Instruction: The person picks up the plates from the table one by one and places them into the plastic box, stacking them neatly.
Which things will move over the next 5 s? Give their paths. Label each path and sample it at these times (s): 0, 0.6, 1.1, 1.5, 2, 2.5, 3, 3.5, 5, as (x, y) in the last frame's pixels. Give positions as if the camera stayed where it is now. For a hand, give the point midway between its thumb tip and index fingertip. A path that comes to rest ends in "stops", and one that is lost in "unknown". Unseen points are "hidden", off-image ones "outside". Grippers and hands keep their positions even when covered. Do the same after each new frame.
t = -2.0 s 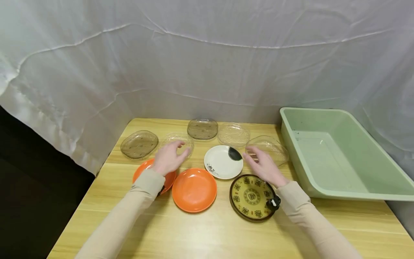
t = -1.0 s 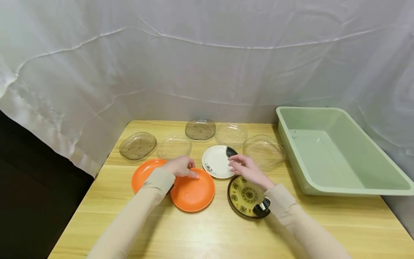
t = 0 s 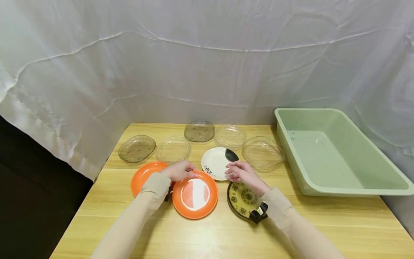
orange plate: (195, 194) (204, 183) (214, 172) (221, 166) (228, 163) (232, 163) (237, 163) (241, 161) (278, 134)
left hand: (197, 176) (202, 166) (206, 157) (210, 152) (214, 150) (217, 151) (224, 152) (225, 151) (242, 144)
right hand: (230, 167) (235, 166) (243, 160) (245, 160) (247, 157) (248, 157) (255, 159) (259, 158) (296, 132)

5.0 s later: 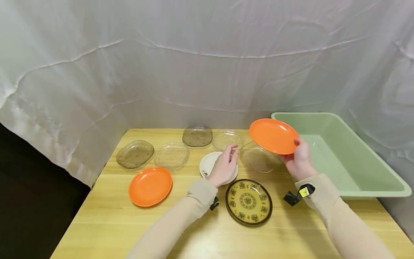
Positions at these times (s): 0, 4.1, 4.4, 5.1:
orange plate: (274, 137) hidden (314, 163) (314, 163)
left hand: (239, 147) (310, 188) (310, 187) (253, 148)

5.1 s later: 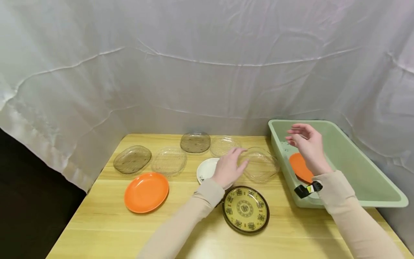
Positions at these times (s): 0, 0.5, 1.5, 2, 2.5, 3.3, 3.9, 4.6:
left hand: (250, 154) (219, 151) (209, 159) (210, 164) (210, 169) (204, 167) (199, 164) (202, 159)
right hand: (292, 131) (259, 145) (239, 162) (238, 164) (237, 163) (237, 162) (239, 162) (245, 162)

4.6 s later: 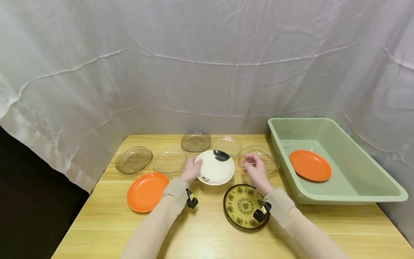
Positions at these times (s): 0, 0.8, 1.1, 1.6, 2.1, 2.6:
white plate with black patch: (214, 167) (227, 159) (230, 160) (234, 162) (235, 163) (239, 162)
left hand: (203, 158) (214, 150) (217, 149) (221, 150) stops

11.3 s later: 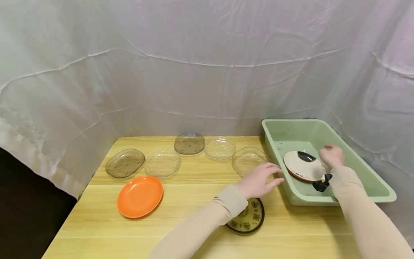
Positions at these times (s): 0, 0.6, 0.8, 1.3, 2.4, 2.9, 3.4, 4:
yellow patterned plate with dark rim: (243, 212) (243, 212) (243, 212) (243, 212) (239, 208) (236, 206) (229, 201) (217, 192)
left hand: (285, 175) (248, 168) (239, 172) (232, 185) (228, 191) (225, 190) (220, 186) (208, 177)

